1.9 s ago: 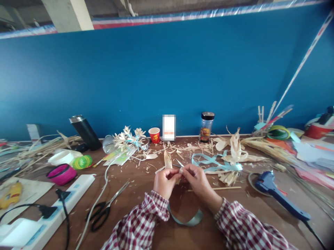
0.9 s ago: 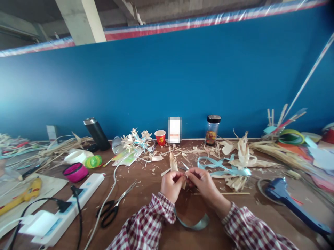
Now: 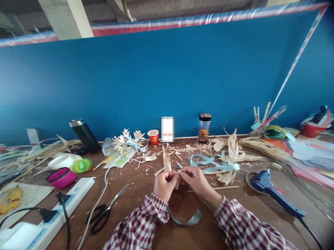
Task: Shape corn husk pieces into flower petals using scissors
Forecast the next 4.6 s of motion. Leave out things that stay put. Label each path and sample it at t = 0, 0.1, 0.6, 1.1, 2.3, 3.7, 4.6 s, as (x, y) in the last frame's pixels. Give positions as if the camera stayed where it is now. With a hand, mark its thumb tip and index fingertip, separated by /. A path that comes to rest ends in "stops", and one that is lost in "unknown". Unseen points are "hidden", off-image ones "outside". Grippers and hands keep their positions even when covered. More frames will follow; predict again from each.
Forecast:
short corn husk strip: (177, 180) (178, 180) (178, 180) (181, 179) (185, 176) (191, 170) (183, 177)
small narrow corn husk piece: (159, 172) (159, 172) (159, 172) (159, 172) (159, 172) (160, 170) (171, 170)
left hand: (179, 174)/(178, 178) (179, 174)/(178, 178) (179, 174)/(179, 178) (182, 174)/(182, 177) (184, 179)/(185, 187) (161, 170)/(162, 175) (173, 170)/(170, 169)
right hand: (179, 172)/(179, 177) (180, 172)/(179, 177) (179, 172)/(179, 176) (181, 169)/(181, 174) (186, 167)/(187, 171) (191, 161)/(191, 166) (183, 167)/(182, 173)

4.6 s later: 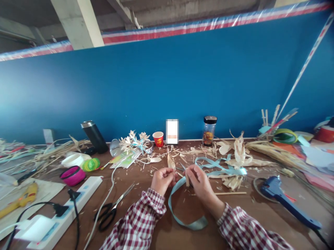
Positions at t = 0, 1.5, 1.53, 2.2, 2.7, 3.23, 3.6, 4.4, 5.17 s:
short corn husk strip: (187, 180) (183, 185) (183, 185) (183, 185) (182, 183) (177, 181) (145, 162) (143, 164) (161, 164)
small narrow corn husk piece: (176, 172) (177, 172) (177, 172) (181, 176) (181, 174) (177, 174) (146, 163) (145, 163) (161, 163)
left hand: (178, 172)/(175, 171) (179, 171)/(175, 172) (179, 172)/(175, 173) (184, 179)/(180, 179) (183, 175)/(181, 179) (180, 175)/(180, 177) (152, 160)/(154, 161) (147, 161)/(148, 160) (161, 165)/(160, 164)
right hand: (187, 169)/(187, 175) (182, 177)/(181, 182) (182, 177)/(182, 182) (182, 175)/(183, 179) (183, 175)/(183, 179) (179, 172)/(181, 176) (165, 160)/(166, 165) (168, 169)/(166, 168) (206, 209)/(202, 209)

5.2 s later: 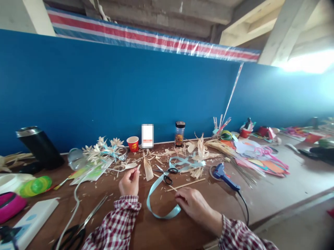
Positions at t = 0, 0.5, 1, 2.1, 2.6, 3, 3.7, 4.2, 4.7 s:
short corn husk strip: (138, 169) (139, 169) (145, 168) (133, 177) stops
small narrow corn husk piece: (138, 168) (139, 168) (146, 166) (155, 169) (155, 171) (157, 170) (155, 168) (158, 170) (157, 171)
long thin corn husk strip: (187, 185) (181, 187) (189, 178) (163, 170) (163, 172) (164, 171) (165, 166) (165, 168) (164, 173)
left hand: (138, 170)/(137, 169) (138, 170)/(138, 169) (146, 170)/(146, 171) (158, 172)/(159, 173) (158, 172)/(160, 175) (159, 173)/(160, 175) (155, 171)/(155, 173) (159, 173)/(160, 174) (159, 173)/(160, 176)
right hand: (179, 199)/(176, 200) (189, 184)/(188, 189) (200, 178)/(198, 181) (162, 171)/(158, 169) (162, 171)/(158, 169) (162, 171)/(158, 171) (168, 165)/(164, 165) (163, 170)/(160, 172) (162, 171)/(161, 177)

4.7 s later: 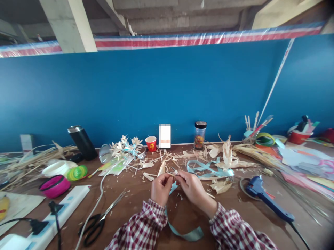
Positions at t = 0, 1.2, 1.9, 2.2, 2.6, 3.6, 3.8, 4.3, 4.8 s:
left hand: (174, 177)/(175, 180) (170, 173)/(170, 176) (171, 175)/(173, 173) (169, 177)/(173, 174) (168, 173)/(169, 171) (169, 174)/(172, 172) (169, 175)/(172, 173) (168, 174)/(169, 173) (166, 173)/(168, 175)

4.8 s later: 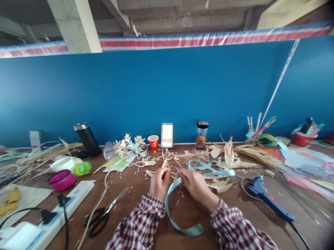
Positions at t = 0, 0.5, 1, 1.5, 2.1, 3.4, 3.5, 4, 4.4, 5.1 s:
small narrow corn husk piece: (168, 170) (179, 177) (186, 182) (183, 183) (173, 169) (177, 171) (175, 169) (176, 174) (179, 173) (174, 173)
long thin corn husk strip: (181, 173) (197, 179) (190, 170) (217, 163) (180, 170) (197, 162) (191, 163) (183, 175) (210, 175) (193, 180)
left hand: (168, 170)/(170, 173) (181, 179)/(184, 179) (189, 185)/(190, 192) (187, 185)/(187, 188) (169, 167)/(173, 166) (178, 173)/(177, 178) (176, 172)/(176, 175) (177, 174)/(178, 178) (179, 175)/(178, 179) (176, 172)/(174, 175)
right hand: (181, 174)/(180, 179) (206, 152)/(206, 155) (194, 149)/(195, 153) (223, 138)/(223, 140) (177, 166)/(176, 173) (191, 160)/(188, 159) (189, 161)/(186, 156) (178, 171)/(175, 175) (192, 161)/(191, 162) (178, 175)/(178, 171)

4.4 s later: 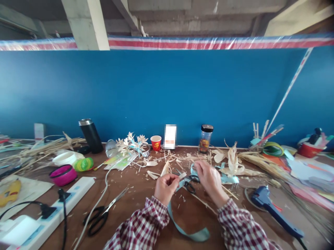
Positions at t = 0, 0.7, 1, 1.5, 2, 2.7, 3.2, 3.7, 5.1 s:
small narrow corn husk piece: (182, 176) (177, 175) (172, 173) (175, 171) (176, 176) (177, 176) (176, 170) (179, 177) (178, 176)
long thin corn husk strip: (214, 181) (196, 184) (197, 183) (196, 185) (196, 186) (197, 186) (201, 167) (192, 181) (191, 181)
left hand: (182, 179)/(181, 182) (180, 175)/(177, 178) (177, 172)/(175, 174) (177, 174)/(176, 177) (181, 178)/(179, 181) (179, 179)/(180, 187) (179, 175)/(180, 179) (182, 180)/(181, 188) (180, 179)/(180, 183)
right hand: (196, 165)/(194, 166) (181, 178)/(181, 174) (187, 171)/(182, 172) (181, 176)/(181, 179) (181, 177)/(177, 178) (181, 177)/(177, 178) (194, 166)/(192, 163) (181, 177)/(176, 177) (181, 175)/(177, 176)

